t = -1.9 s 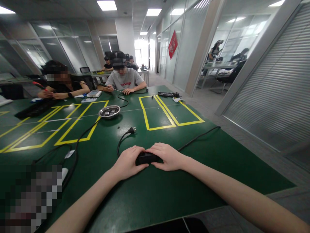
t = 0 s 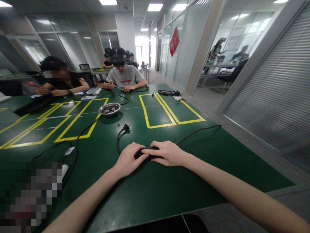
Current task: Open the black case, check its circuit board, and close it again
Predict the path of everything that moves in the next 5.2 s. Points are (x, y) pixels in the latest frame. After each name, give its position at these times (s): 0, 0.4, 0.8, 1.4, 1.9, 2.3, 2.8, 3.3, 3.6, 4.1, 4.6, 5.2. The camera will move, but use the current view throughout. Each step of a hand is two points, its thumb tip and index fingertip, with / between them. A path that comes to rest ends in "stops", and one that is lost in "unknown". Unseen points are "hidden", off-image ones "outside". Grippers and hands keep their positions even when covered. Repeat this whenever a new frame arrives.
black case cover: (148, 154) (180, 116) (195, 117) (196, 119) (199, 118) (195, 121) (193, 121) (148, 150) (144, 154) (149, 142) (147, 143) (146, 144)
black case base: (148, 157) (180, 118) (195, 119) (195, 121) (196, 126) hidden hidden hidden (154, 167) (154, 167) (154, 167) (150, 162)
circuit board with power cord: hidden hidden hidden hidden (195, 123) (200, 120) (199, 121) (157, 151) (154, 154) (155, 152) (148, 154) (147, 152)
left hand: (147, 154)/(147, 150) (148, 160)/(152, 152) (147, 159)/(151, 151) (148, 160)/(152, 151) (147, 160)/(151, 151) (147, 160)/(151, 151) (147, 160)/(152, 151) (150, 161)/(152, 147) (150, 164)/(152, 149) (149, 163)/(150, 147) (145, 163)/(147, 149) (144, 158)/(146, 149)
right hand: (152, 160)/(142, 152) (179, 119)/(179, 112) (192, 119)/(196, 114) (193, 123)/(196, 117) (202, 119)/(202, 118) (193, 121)/(196, 120) (195, 123)/(198, 119) (157, 157)/(151, 149) (154, 160)/(149, 153) (160, 152)/(159, 151) (153, 154)/(153, 154) (153, 152)/(152, 151)

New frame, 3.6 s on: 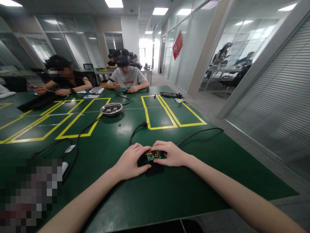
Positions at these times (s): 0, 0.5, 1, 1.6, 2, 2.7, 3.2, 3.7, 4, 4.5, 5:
black case cover: (144, 155) (149, 143) (148, 144) stops
black case base: (155, 170) (155, 170) (155, 170) (149, 164) stops
circuit board with power cord: (154, 155) (154, 153) (147, 155) (147, 153) (146, 152) (149, 160) (149, 161) (148, 160) (148, 161) (147, 159) (148, 158)
left hand: (149, 166)/(152, 151) (148, 164)/(150, 148) (144, 164)/(147, 150) (143, 159)/(146, 150) (144, 160)/(148, 148) (140, 158)/(134, 162) (140, 163)/(139, 165) (139, 161)/(139, 164) (140, 162)/(139, 165) (142, 159)/(138, 164) (144, 168)/(145, 141)
right hand: (154, 162)/(149, 154) (160, 153)/(159, 152) (153, 156)/(152, 155) (153, 153)/(152, 153) (152, 153)/(151, 152) (157, 157)/(155, 158) (156, 160)/(156, 161) (155, 159)/(155, 161) (156, 160)/(157, 162) (155, 160)/(159, 162) (153, 150)/(146, 139)

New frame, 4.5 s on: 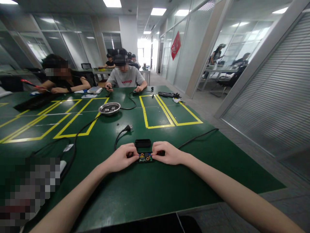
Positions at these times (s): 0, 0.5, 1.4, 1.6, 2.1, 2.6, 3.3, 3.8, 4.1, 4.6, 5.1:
black case cover: (143, 143) (145, 144) (146, 156) (146, 157) (147, 157) (147, 157) (148, 154) (147, 156) (148, 157) (184, 116) (194, 117)
black case base: (146, 161) (146, 161) (146, 161) (146, 162) (147, 162) (147, 161) (147, 158) (146, 160) (148, 161) (183, 118) (193, 119)
left hand: (140, 157)/(136, 162) (142, 165)/(143, 140) (143, 166)/(146, 156) (143, 166)/(145, 157) (146, 164)/(145, 156) (148, 162)/(142, 159) (147, 162)/(141, 156) (149, 163)/(146, 155) (147, 158)/(145, 158) (146, 162)/(150, 158) unknown
right hand: (152, 157)/(156, 160) (151, 149)/(145, 138) (150, 163)/(147, 156) (152, 165)/(146, 157) (152, 162)/(145, 155) (149, 163)/(145, 155) (150, 161)/(147, 152) (151, 151)/(149, 153) (149, 165)/(140, 154) (182, 117)/(182, 111) (191, 118)/(196, 114)

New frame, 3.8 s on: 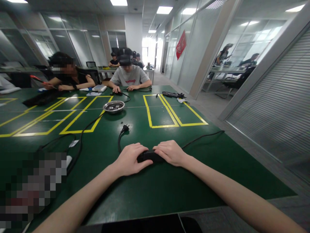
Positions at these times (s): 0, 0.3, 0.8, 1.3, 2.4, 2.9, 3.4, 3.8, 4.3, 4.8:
black case cover: (150, 155) (151, 157) (188, 116) (198, 118) (202, 123) (204, 123) (196, 125) (185, 128) (145, 154) (146, 144)
black case base: (150, 159) (151, 160) (188, 118) (197, 120) (200, 126) (197, 128) (189, 134) (177, 142) (149, 163) (149, 163)
circuit board with power cord: hidden hidden hidden hidden (197, 123) (196, 125) (206, 121) (192, 125) (154, 153) (154, 150)
right hand: (155, 151)/(152, 153) (152, 164)/(143, 153) (186, 117)/(186, 112) (196, 118)/(200, 114) (198, 121)/(201, 119) (200, 121)/(204, 119) (201, 122)/(205, 120) (188, 126)/(190, 124) (152, 157)/(145, 151) (158, 148)/(159, 149)

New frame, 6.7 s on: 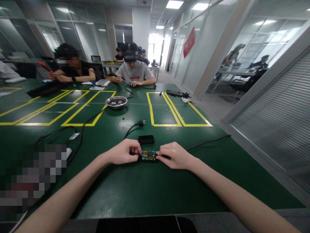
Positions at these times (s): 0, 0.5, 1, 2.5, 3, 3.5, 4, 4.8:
black case cover: (146, 139) (146, 139) (148, 140) (146, 153) (149, 154) (151, 155) (151, 151) (152, 151)
left hand: (137, 158)/(140, 158) (139, 157)/(139, 157) (140, 149)/(145, 145) (143, 165)/(151, 150) (141, 163)/(150, 151) (142, 162)/(149, 153) (151, 156)/(150, 147) (151, 158)/(148, 151)
right hand: (157, 157)/(159, 160) (158, 155)/(156, 156) (155, 157)/(163, 158) (154, 155)/(151, 151) (156, 160)/(150, 153) (154, 165)/(149, 154) (154, 156)/(148, 147) (152, 160)/(151, 150)

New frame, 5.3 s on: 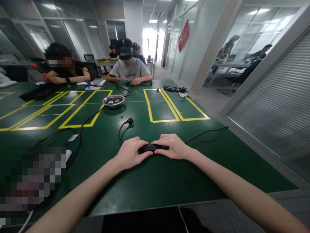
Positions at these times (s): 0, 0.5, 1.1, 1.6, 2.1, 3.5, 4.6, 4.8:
black case cover: (151, 148) (153, 144) (183, 127) (200, 117) (205, 116) (194, 120) (145, 132) (145, 132)
black case base: (151, 151) (153, 147) (182, 129) (200, 119) (200, 120) hidden (154, 158) (154, 158)
circuit board with power cord: hidden hidden hidden hidden (198, 118) (200, 119) (159, 142) (158, 143)
left hand: (152, 153)/(149, 148) (150, 148)/(151, 141) (152, 154)/(153, 143) (152, 154)/(153, 143) (153, 154)/(154, 143) (153, 154)/(154, 143) (150, 154)/(149, 137) (146, 147)/(146, 140)
right hand: (153, 152)/(150, 146) (156, 149)/(148, 138) unknown

